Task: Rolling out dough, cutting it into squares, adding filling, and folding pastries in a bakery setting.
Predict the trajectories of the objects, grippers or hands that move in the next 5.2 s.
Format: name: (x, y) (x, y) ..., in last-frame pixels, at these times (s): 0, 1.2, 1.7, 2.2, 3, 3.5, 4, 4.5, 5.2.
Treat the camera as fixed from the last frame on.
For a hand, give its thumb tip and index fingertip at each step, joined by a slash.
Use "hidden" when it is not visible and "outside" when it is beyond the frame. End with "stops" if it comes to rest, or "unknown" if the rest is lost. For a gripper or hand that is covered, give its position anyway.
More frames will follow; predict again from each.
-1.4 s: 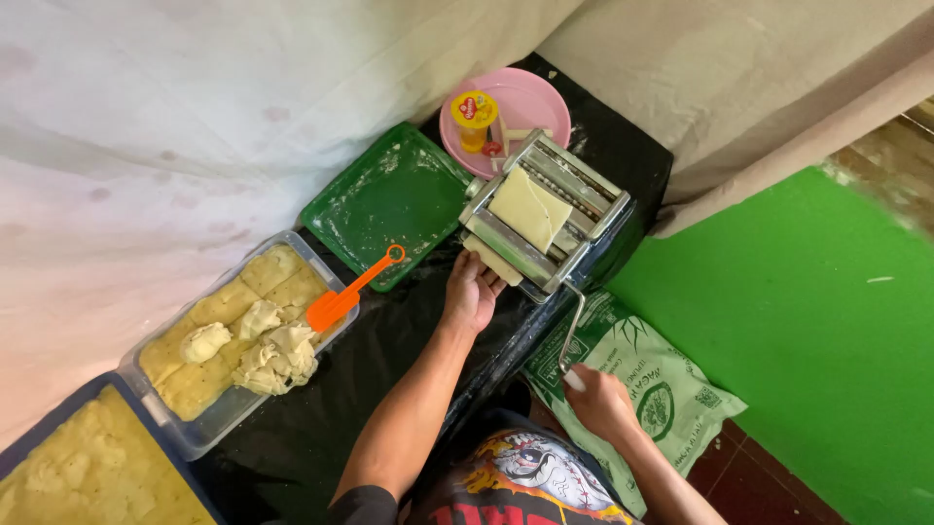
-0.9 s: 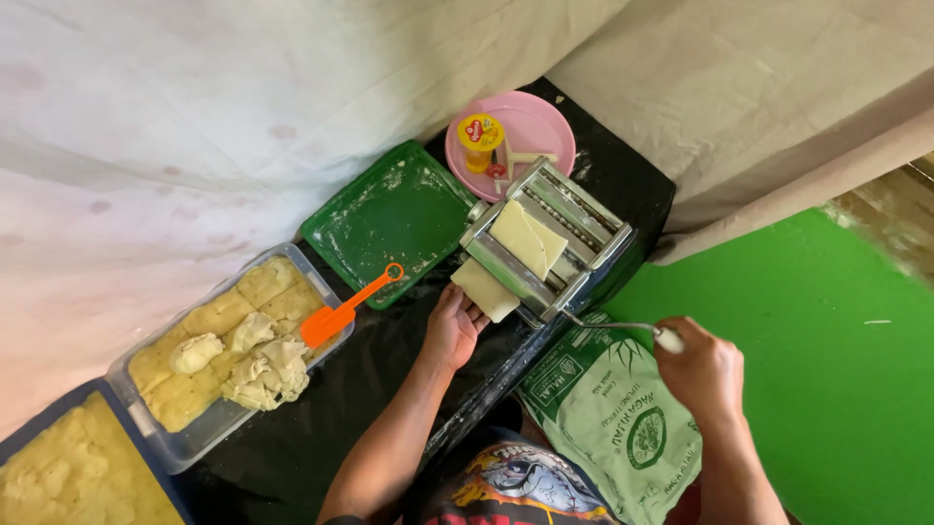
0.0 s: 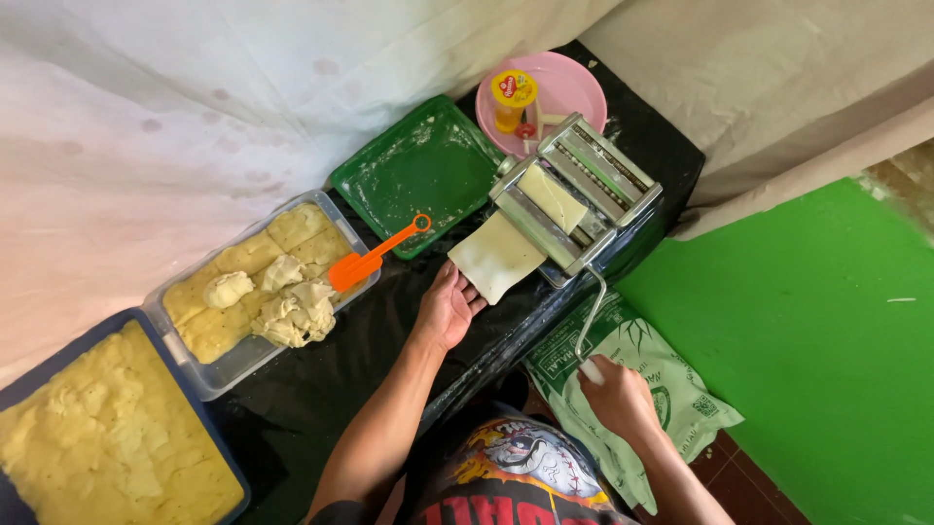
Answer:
pale dough sheet: (501, 254) (487, 274) (492, 271) (475, 289) (469, 292) (472, 290) (466, 292) (415, 339) (306, 452)
pasta machine crank with white grip: (582, 347) (586, 345) (616, 358) (642, 350) (678, 283) (640, 291) stops
left hand: (454, 263)/(457, 247) (436, 304)/(443, 289) (472, 291)/(470, 268) (543, 285)/(525, 257) (562, 281)/(535, 237) (527, 273)/(519, 240) (447, 301)/(445, 273) (398, 363)/(396, 329) (320, 495)/(276, 464)
right hand: (579, 377)/(584, 374) (588, 378)/(594, 376) (615, 382)/(626, 371) (642, 370)/(651, 351) (682, 296)/(696, 285) (640, 306)/(648, 298) (578, 340)/(581, 319) (421, 316)/(428, 307) (322, 375)/(326, 362)

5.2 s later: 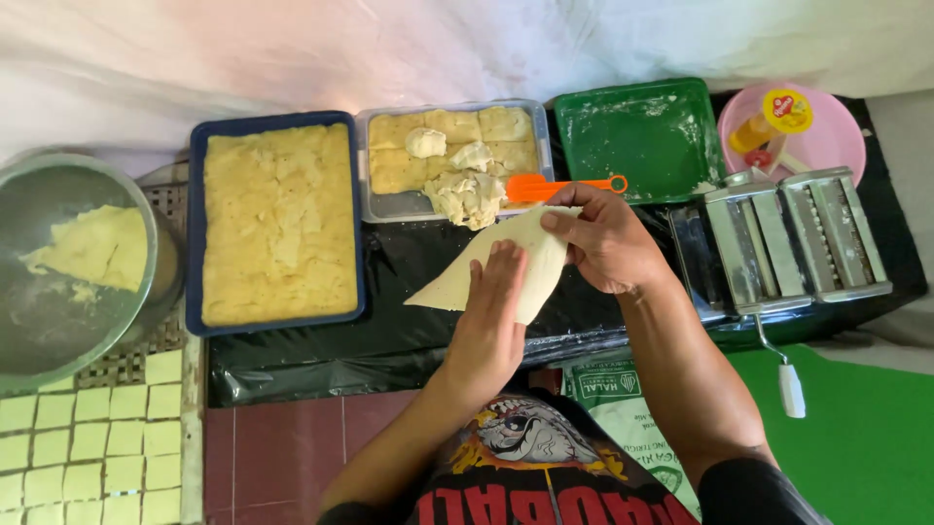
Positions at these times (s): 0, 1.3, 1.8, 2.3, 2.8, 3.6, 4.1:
pale dough sheet: (518, 262) (502, 280) stops
left hand: (519, 300)/(529, 247) (442, 302)/(426, 267) (422, 297)/(415, 265) (420, 294)/(416, 264) stops
right hand: (548, 217)/(551, 211) (543, 302)/(558, 259) (570, 298)/(587, 262) (534, 292)/(550, 259) (589, 287)/(597, 261) (564, 286)/(569, 269) (548, 282)/(551, 261)

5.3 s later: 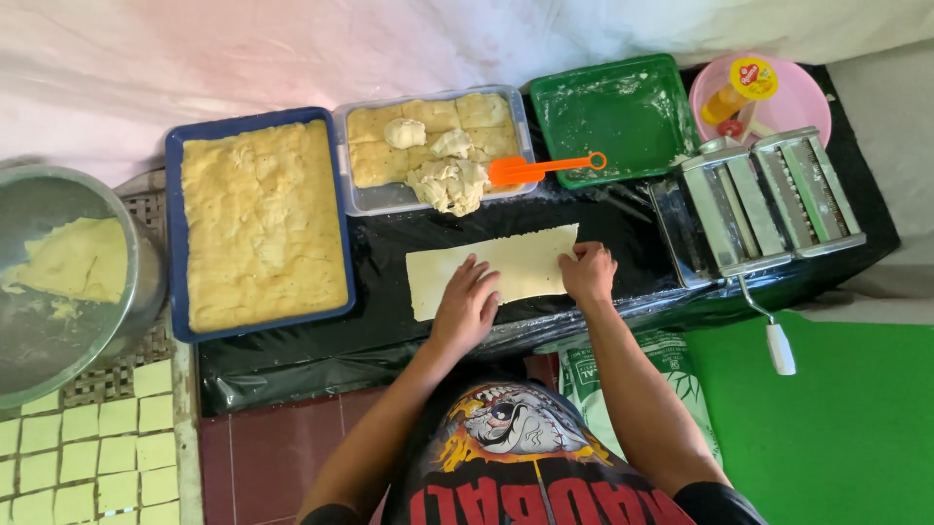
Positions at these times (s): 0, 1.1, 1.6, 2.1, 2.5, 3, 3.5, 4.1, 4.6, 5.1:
pale dough sheet: (501, 270) (480, 270) stops
orange plastic spatula: (541, 168) (523, 165) (529, 181) (481, 234) (456, 249) (432, 256) (442, 262) (439, 269) (438, 273) (436, 276)
left hand: (498, 293)/(499, 274) (391, 292)/(387, 263) (402, 296)/(399, 268) (408, 299)/(400, 270) (410, 301)/(400, 271) (409, 301)/(399, 270) (389, 303)/(380, 280) stops
right hand: (560, 259)/(575, 252) (550, 173)/(528, 151) (545, 208)/(534, 175) (494, 255)/(483, 231) (458, 257)/(454, 243) (435, 263)/(430, 253) (424, 271)/(427, 265) (418, 279)/(421, 274) (416, 280)/(420, 277) (415, 280)/(422, 283)

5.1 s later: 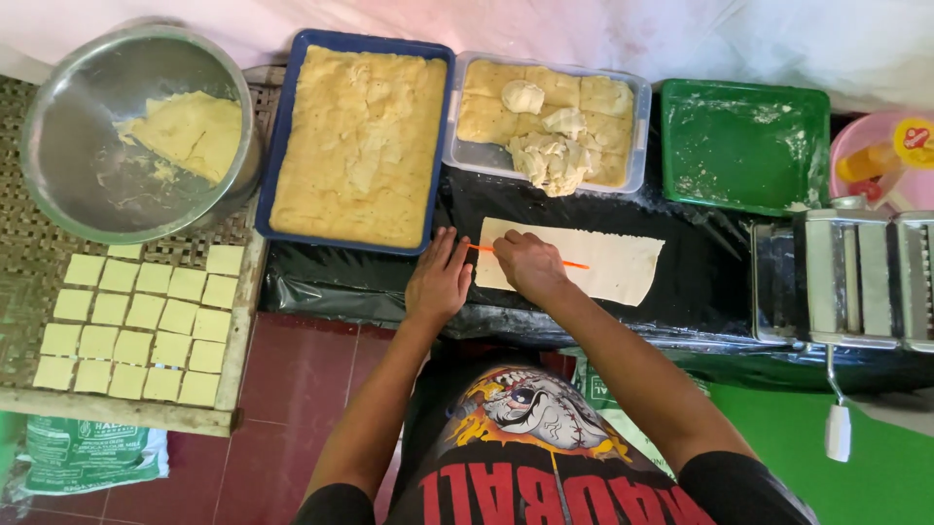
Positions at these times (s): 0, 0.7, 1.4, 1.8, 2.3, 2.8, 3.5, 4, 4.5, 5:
orange plastic spatula: (522, 255) (528, 257) (567, 263) (610, 268) (684, 277) (733, 284) (598, 246) (542, 230) (524, 229) (520, 228)
left hand: (470, 262)/(467, 236) (469, 262)/(465, 236) (471, 266)/(470, 239) (474, 266)/(474, 239) (475, 268)/(474, 240) (476, 267)/(475, 239) (473, 250)/(482, 221) (465, 245)/(473, 215) (460, 244)/(464, 214) (458, 241)/(461, 214)
right hand: (500, 251)/(506, 257) (503, 249)/(511, 258) (542, 255)/(549, 264) (586, 263)/(592, 270) (656, 274)/(664, 280) (713, 282)/(713, 281) (567, 244)/(570, 236) (512, 231)/(514, 223) (495, 229)/(497, 224) (491, 229)/(494, 224)

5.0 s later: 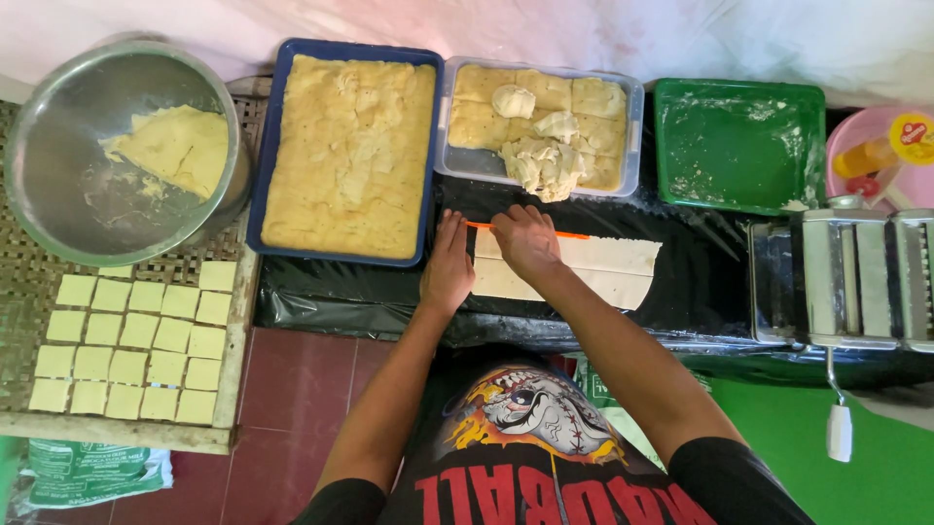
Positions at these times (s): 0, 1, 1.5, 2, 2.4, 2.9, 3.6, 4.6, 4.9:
orange plastic spatula: (524, 230) (550, 236) (580, 241) (619, 246) (655, 248) (700, 252) (714, 266) (512, 304) (509, 301)
left hand: (461, 245)/(465, 218) (464, 247)/(465, 220) (467, 249)/(468, 220) (471, 249)/(474, 221) (474, 248)/(478, 222) (477, 248)/(480, 222) (474, 249)/(474, 223) (455, 289)/(461, 275) (456, 291)/(460, 274)
right hand: (495, 232)/(498, 227) (518, 233)/(522, 234) (547, 236)/(551, 240) (584, 240)/(585, 242) (615, 244)/(614, 244) (660, 248)/(658, 247) (681, 259)/(681, 256) (480, 291)/(484, 295) (481, 292)/(484, 297)

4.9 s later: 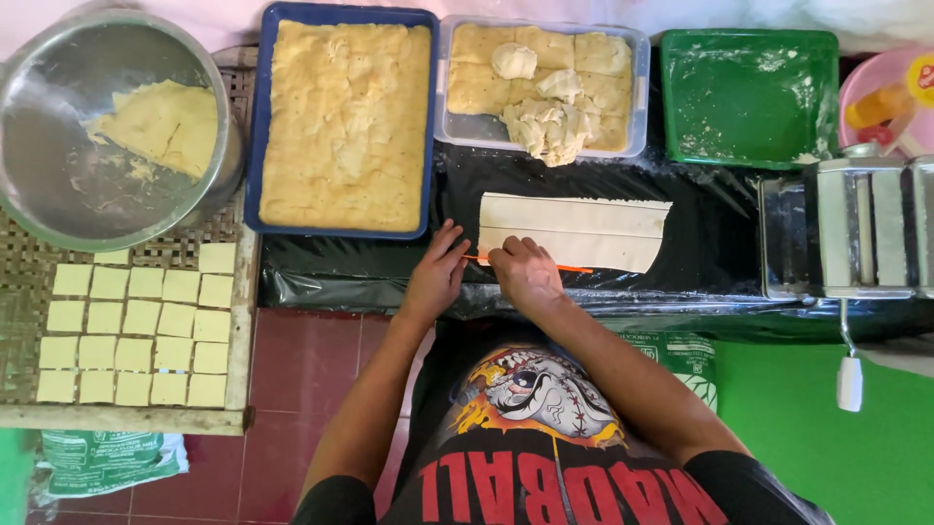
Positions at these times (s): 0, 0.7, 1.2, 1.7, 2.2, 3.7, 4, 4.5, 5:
orange plastic spatula: (525, 262) (582, 265) (644, 264) (704, 263) (749, 262) (729, 226) stops
thin dough trimming strip: (578, 198) (578, 198) (578, 198) (578, 198) (578, 198) (519, 177) (514, 150) (507, 173) (523, 173)
left hand: (466, 259)/(470, 241) (471, 261)/(474, 242) (472, 260)/(477, 241) (473, 258)/(478, 240) (474, 258)/(478, 239) (508, 219)/(502, 177) (489, 172)/(493, 163) (503, 158)/(523, 158) (507, 161)/(518, 151)
right hand: (492, 258)/(496, 263) (545, 259)/(546, 267) (607, 259)/(604, 271) (663, 263)/(661, 269) (716, 262)/(714, 260) (529, 169)/(532, 166) (555, 129)/(560, 124) (518, 188)/(508, 167) (523, 190)/(515, 184)

